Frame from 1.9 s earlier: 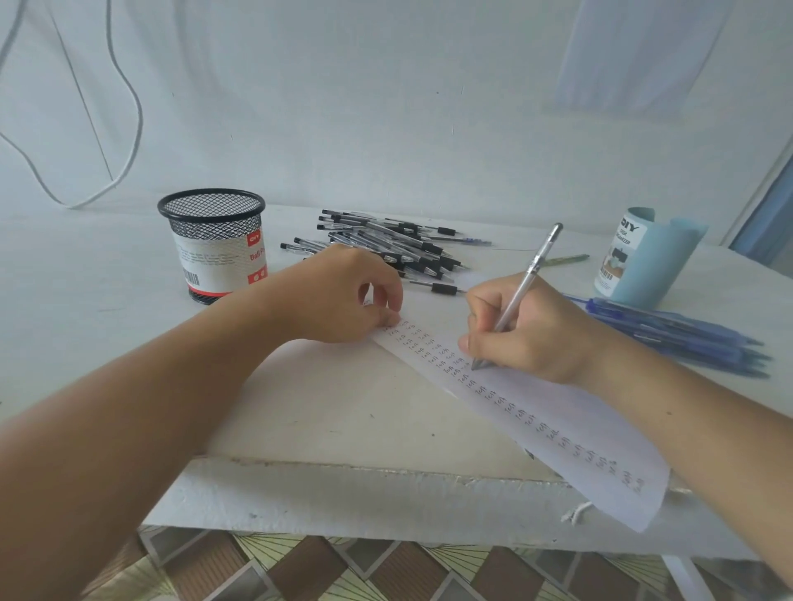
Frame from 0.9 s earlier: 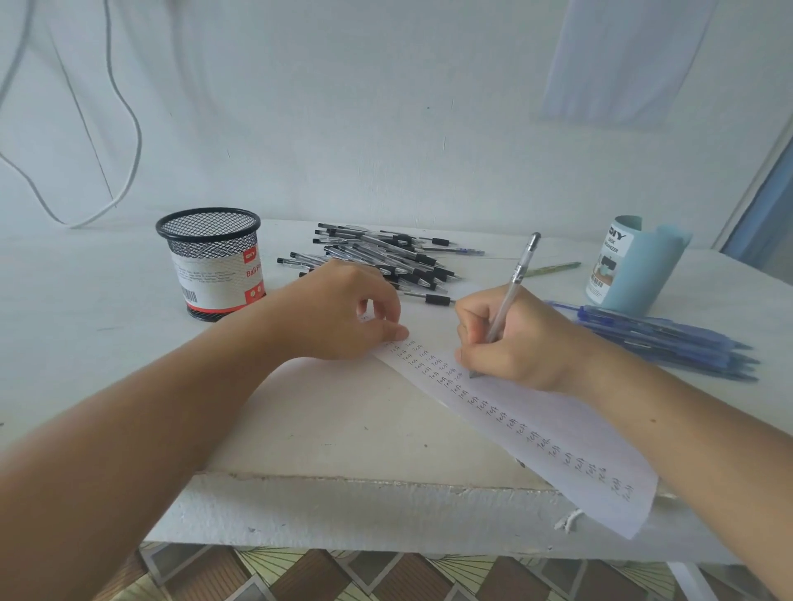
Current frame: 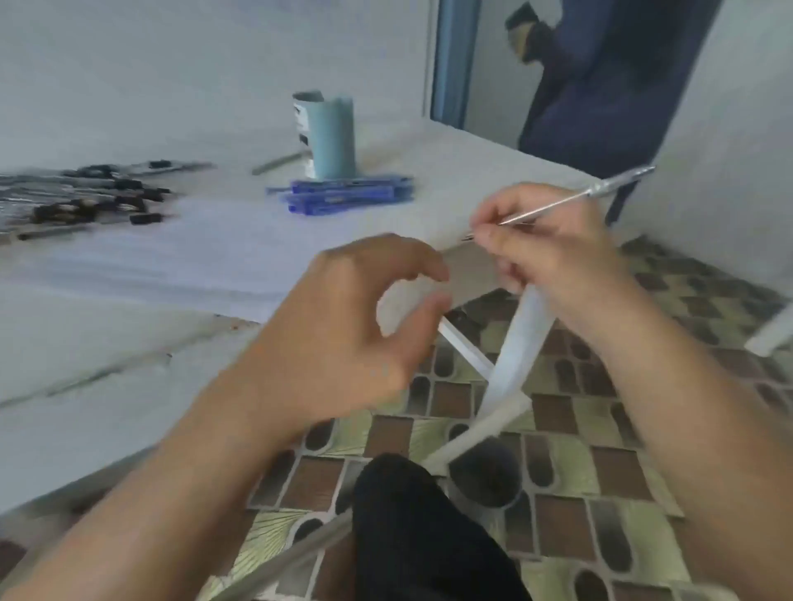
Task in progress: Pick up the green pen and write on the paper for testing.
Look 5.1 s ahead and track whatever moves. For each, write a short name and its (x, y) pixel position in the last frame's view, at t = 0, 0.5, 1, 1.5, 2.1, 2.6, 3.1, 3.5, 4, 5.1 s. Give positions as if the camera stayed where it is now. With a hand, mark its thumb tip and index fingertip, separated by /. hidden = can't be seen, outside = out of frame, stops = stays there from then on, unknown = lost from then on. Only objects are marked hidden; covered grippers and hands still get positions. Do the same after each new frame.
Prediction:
silver clear pen: (564, 202) (543, 434) hidden hidden hidden hidden hidden hidden hidden hidden
green pen: (280, 162) (280, 162) (280, 162) (280, 162) (280, 162) (258, 169) (193, 98) (171, 177) (212, 195) (214, 201)
left hand: (441, 294)/(445, 277) (521, 376)/(513, 377) (503, 393)/(494, 394) (510, 370)/(517, 370) (157, 118)/(185, 121) (102, 228)/(122, 206) (81, 250)/(94, 231) (87, 244)/(76, 248) (109, 261)/(67, 258) (109, 262)/(67, 261)
right hand: (472, 235)/(471, 237) (525, 443)/(525, 439) (524, 461)/(517, 454) (549, 375)/(536, 375) (282, 121)/(253, 138) (271, 150)/(260, 151) (153, 80)/(169, 85) (105, 90)/(109, 192) (146, 250)/(181, 229) (153, 249)/(187, 233)

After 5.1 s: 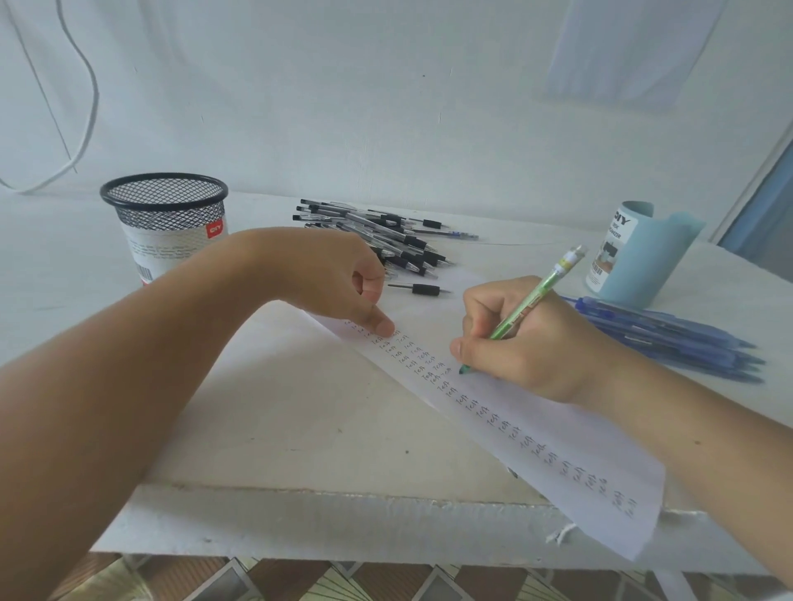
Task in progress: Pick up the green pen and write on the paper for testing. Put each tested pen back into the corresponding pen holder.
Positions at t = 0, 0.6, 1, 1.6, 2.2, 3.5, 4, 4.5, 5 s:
green pen: (523, 310) (527, 299) (606, 273) outside outside hidden hidden hidden hidden
clear pen with blue ink: (444, 233) (444, 233) (444, 233) (444, 233) (444, 233) (444, 233) (436, 235) (530, 168) (661, 166)
clear and blue pen cap: (465, 235) (465, 235) (465, 235) (465, 235) (465, 235) (465, 235) (478, 233) (497, 230) (447, 261)
left hand: (396, 331)/(360, 312) (402, 327)/(414, 304) (436, 342)/(430, 315) outside outside (427, 264)/(445, 266) (397, 310)/(409, 295) (418, 282)/(430, 271) (403, 227)/(370, 255)
right hand: (454, 345)/(499, 345) (459, 329)/(506, 334) (572, 235)/(572, 290) outside outside (629, 248)/(596, 253) (472, 242)/(457, 240) (506, 208)/(503, 210) (564, 179)/(617, 179)

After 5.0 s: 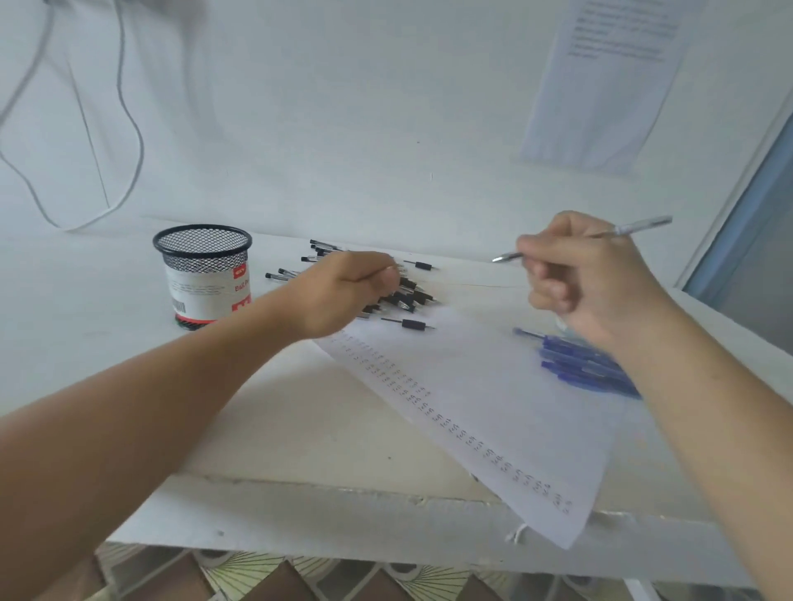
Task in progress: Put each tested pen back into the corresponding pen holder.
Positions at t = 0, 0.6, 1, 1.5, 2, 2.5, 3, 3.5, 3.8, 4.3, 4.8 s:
clear pen with blue ink: (585, 239) (488, 340) (487, 342) (491, 343) (490, 339) (504, 326) (513, 315) (506, 318) (494, 323) (497, 322) (593, 351)
clear and blue pen cap: (431, 302) (379, 333) (380, 333) (379, 332) (377, 331) (378, 331) (421, 318) (428, 321) (433, 329) (434, 326) hidden
left hand: (394, 274)/(366, 297) (387, 352)/(367, 344) (389, 351)/(368, 347) (390, 352)/(369, 348) (389, 353)/(370, 348) (392, 353)/(372, 347) (415, 319)/(425, 329) (412, 325)/(427, 326) (405, 328)/(427, 334) (426, 331)/(437, 328) (454, 336)/(457, 322)
right hand: (517, 243)/(553, 247) (423, 377)/(457, 380) (420, 376)/(461, 379) (423, 377)/(462, 380) (427, 373)/(466, 375) (429, 353)/(471, 354) (471, 311)/(465, 313) (462, 312)/(466, 322) (446, 321)/(454, 330) (444, 324)/(453, 323) (618, 355)/(629, 369)

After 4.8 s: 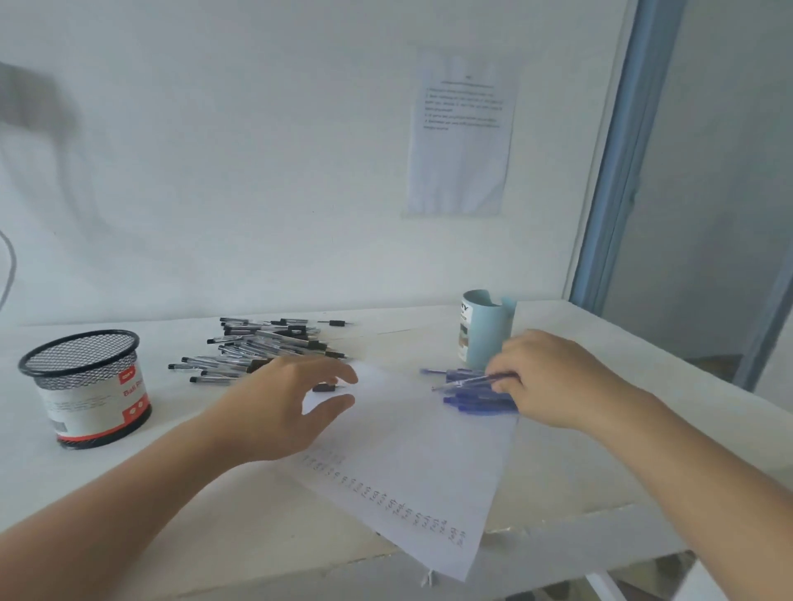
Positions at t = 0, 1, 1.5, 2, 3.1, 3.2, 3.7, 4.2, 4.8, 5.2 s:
bunch of blue pens: (489, 397) (500, 392) (483, 382) (488, 371) (500, 250) (498, 250) (491, 247) (489, 271) (484, 276) (481, 293)
left hand: (349, 395)/(354, 380) (386, 353)/(389, 354) (396, 357)/(403, 362) (420, 350)/(431, 350) (491, 214)/(486, 204) (492, 211)/(488, 200) (485, 194)/(491, 206) (497, 209)/(482, 186) (489, 220)/(492, 196) (482, 225)/(492, 222)
right hand: (500, 378)/(509, 389) (517, 415)/(513, 401) (504, 398)/(498, 392) (513, 392)/(506, 382) (478, 263)/(479, 250) (477, 265)/(477, 248) (471, 252)/(472, 234) (473, 277)/(477, 256) (464, 269)/(475, 256) (472, 272)/(473, 256)

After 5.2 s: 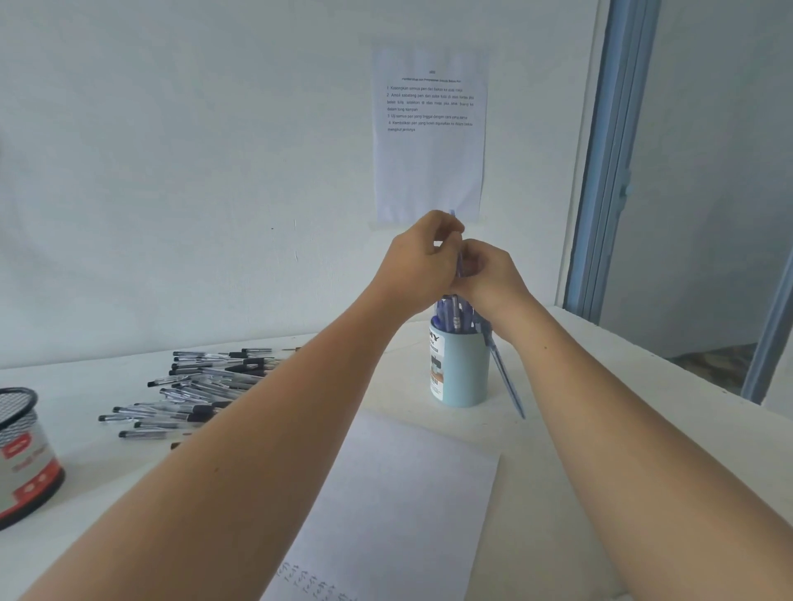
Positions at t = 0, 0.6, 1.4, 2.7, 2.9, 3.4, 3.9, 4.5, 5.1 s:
blue ballpoint pen: (502, 369) (502, 369) (480, 300) hidden hidden hidden hidden hidden hidden
large bunch of black pens: (186, 397) (186, 397) (186, 397) (227, 399) (227, 399) (222, 400) (218, 404) (216, 403) (215, 355)
small bunch of black pens: (216, 363) (216, 363) (216, 363) (238, 361) (240, 361) (232, 357) (228, 353) (229, 348) (293, 266)
left hand: (448, 236)/(461, 231) (431, 277)/(453, 244) (351, 317)/(365, 302) (208, 426)/(217, 395) (203, 430)/(217, 395) (193, 418)/(211, 400) (194, 423)/(199, 408) (197, 416)/(200, 406) (192, 371)/(194, 361)
right hand: (443, 289)/(443, 271) (514, 348)/(513, 352) (486, 315)/(480, 320) (259, 365)/(257, 346) (242, 374)/(252, 349) (237, 367)/(237, 345) (247, 368)/(247, 361) (257, 359)/(250, 352) (295, 290)/(294, 278)

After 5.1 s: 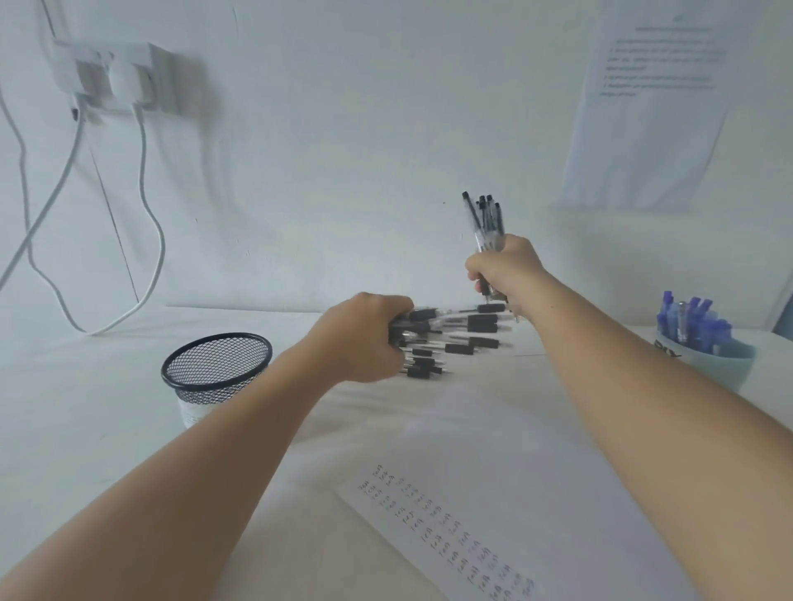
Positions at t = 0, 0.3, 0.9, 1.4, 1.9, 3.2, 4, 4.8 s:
large bunch of black pens: (409, 332) (402, 253) (96, 157) (126, 234) (145, 205) (198, 288) (185, 312) (186, 313)
small bunch of black pens: (491, 248) (516, 245) (351, 196) (261, 247) (280, 247) (260, 270) (224, 294) (218, 313)
left hand: (386, 344)/(390, 334) (387, 285)/(393, 273) (165, 211)/(156, 197) (178, 262)/(180, 249) (189, 236)/(182, 219) (233, 317)/(230, 285) (240, 309)/(234, 299) (224, 319)/(225, 306)
right hand: (478, 273)/(478, 260) (489, 268)/(495, 253) (335, 228)/(346, 207) (244, 279)/(263, 257) (260, 272)/(278, 257) (248, 275)/(239, 284) (232, 237)/(238, 267) (264, 288)/(231, 284)

